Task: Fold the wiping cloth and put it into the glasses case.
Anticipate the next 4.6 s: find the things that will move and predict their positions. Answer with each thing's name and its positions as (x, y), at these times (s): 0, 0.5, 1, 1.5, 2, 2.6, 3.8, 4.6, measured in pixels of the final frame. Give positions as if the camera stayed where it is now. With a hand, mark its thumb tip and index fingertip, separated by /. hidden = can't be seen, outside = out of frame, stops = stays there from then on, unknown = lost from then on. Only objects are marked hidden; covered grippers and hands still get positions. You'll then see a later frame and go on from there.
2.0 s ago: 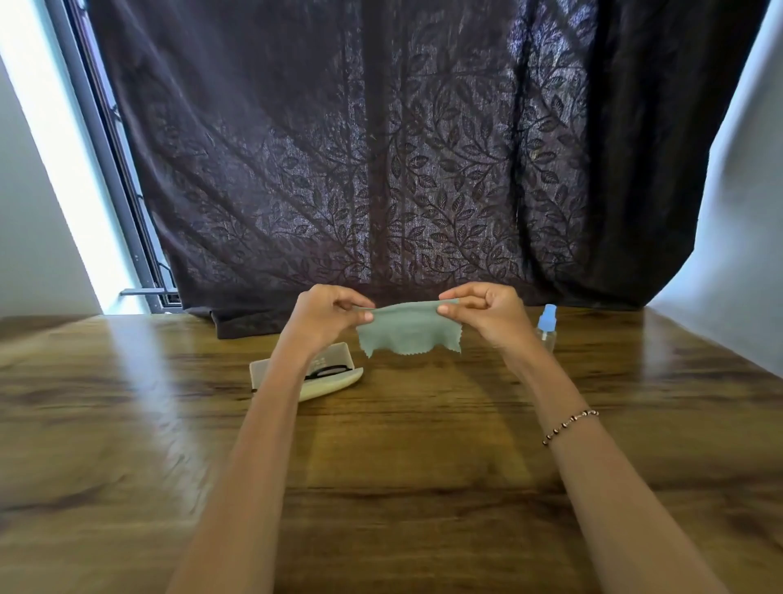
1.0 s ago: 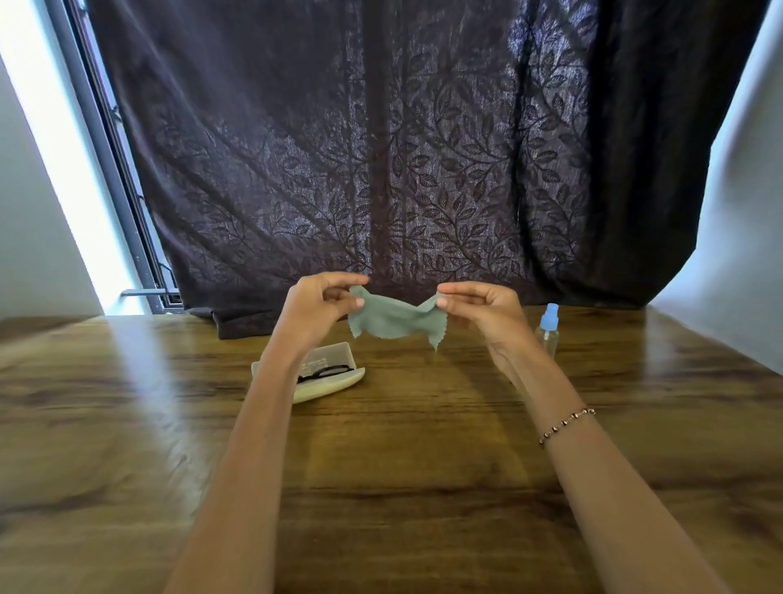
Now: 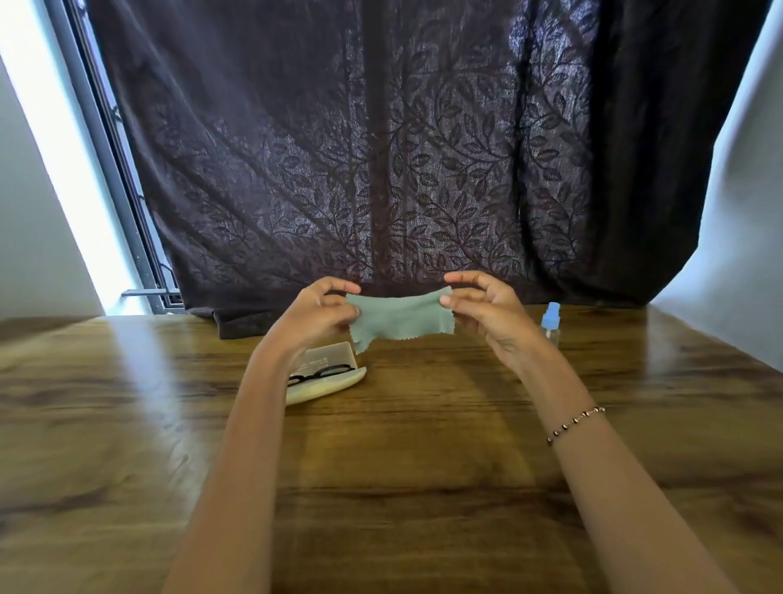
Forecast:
light green wiping cloth: (401, 317) (440, 345) (419, 337) (412, 335) (408, 324) (411, 329) (404, 309) (402, 304)
left hand: (360, 312)/(361, 290) (405, 300)/(412, 295) (414, 309)/(417, 301) (397, 305)/(401, 297) (395, 302)/(395, 289) (382, 293)/(395, 293) (388, 293)/(388, 272) (389, 291)/(388, 272)
right hand: (436, 300)/(442, 279) (418, 298)/(420, 278) (423, 304)/(427, 275) (420, 307)/(421, 294) (416, 300)/(411, 290) (429, 299)/(416, 293) (418, 296)/(418, 273) (416, 300)/(415, 279)

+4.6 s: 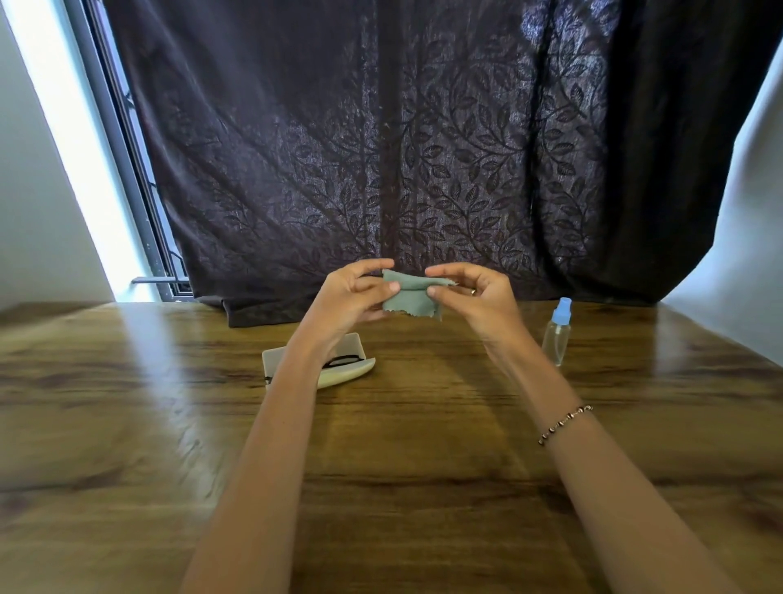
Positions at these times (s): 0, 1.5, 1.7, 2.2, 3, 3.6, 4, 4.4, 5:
light green wiping cloth: (414, 295) (338, 332) (332, 351) (334, 364) (336, 379) (336, 373) stops
left hand: (401, 282)/(400, 263) (329, 335)/(324, 328) (321, 360)/(318, 353) (322, 376)/(322, 366) (323, 384)/(321, 375) (320, 381)/(322, 369) (281, 303)/(262, 322) (287, 324)/(284, 331) (282, 328)/(292, 338)
right hand: (428, 291)/(428, 270) (351, 325)/(350, 323) (339, 345)/(349, 339) (338, 362)/(350, 353) (339, 376)/(352, 368) (349, 368)/(351, 366) (347, 364)/(351, 362) (348, 370)/(354, 366) (348, 361)/(365, 339)

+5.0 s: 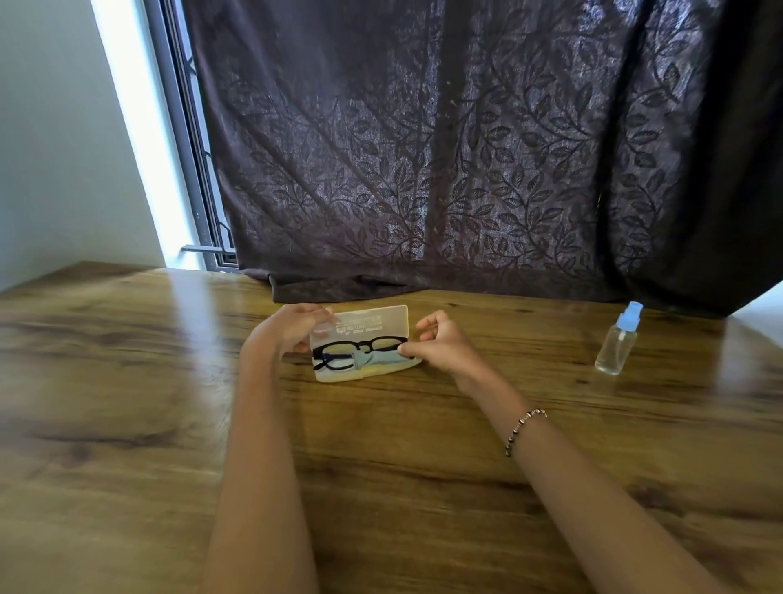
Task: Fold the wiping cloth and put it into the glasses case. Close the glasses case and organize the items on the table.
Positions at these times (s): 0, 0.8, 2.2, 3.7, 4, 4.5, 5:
translucent plastic glasses case: (361, 344) (361, 345) (365, 354) (427, 309) (478, 326) (475, 343) (487, 346)
left hand: (331, 308)/(340, 318) (330, 307)/(338, 312) (357, 360)/(363, 334) (399, 317)/(384, 291) (446, 338)/(431, 304) (445, 354)/(430, 319) (517, 315)/(506, 289)
right hand: (395, 347)/(413, 327) (385, 338)/(386, 336) (382, 361)/(378, 323) (442, 319)/(458, 286) (492, 341)/(513, 304) (490, 357)/(506, 326) (586, 312)/(590, 303)

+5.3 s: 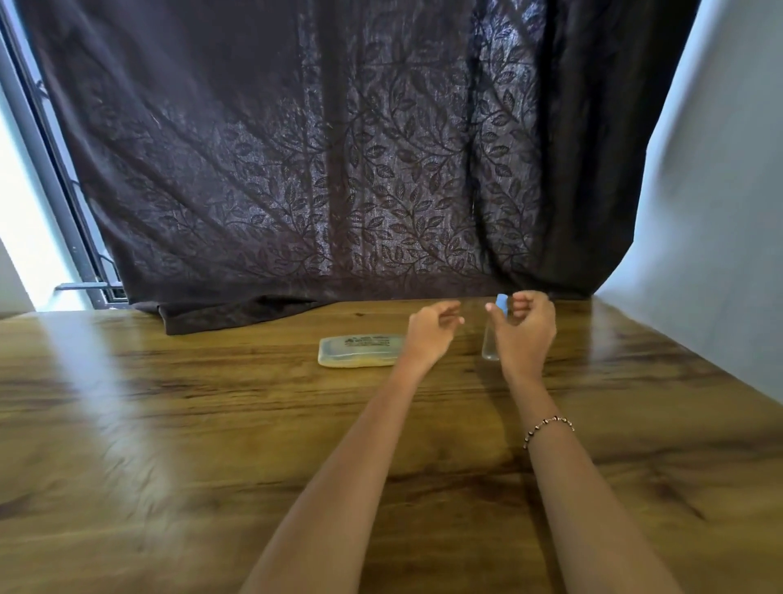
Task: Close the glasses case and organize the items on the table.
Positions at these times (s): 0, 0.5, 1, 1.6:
clear spray bottle with blue cap: (493, 332) (491, 330) (403, 311) (277, 342)
left hand: (462, 321)/(459, 304) (480, 330)/(479, 321) (391, 323)/(394, 315) (274, 346)/(279, 332)
right hand: (490, 305)/(512, 298) (483, 336)/(486, 326) (392, 331)/(397, 315) (282, 346)/(291, 328)

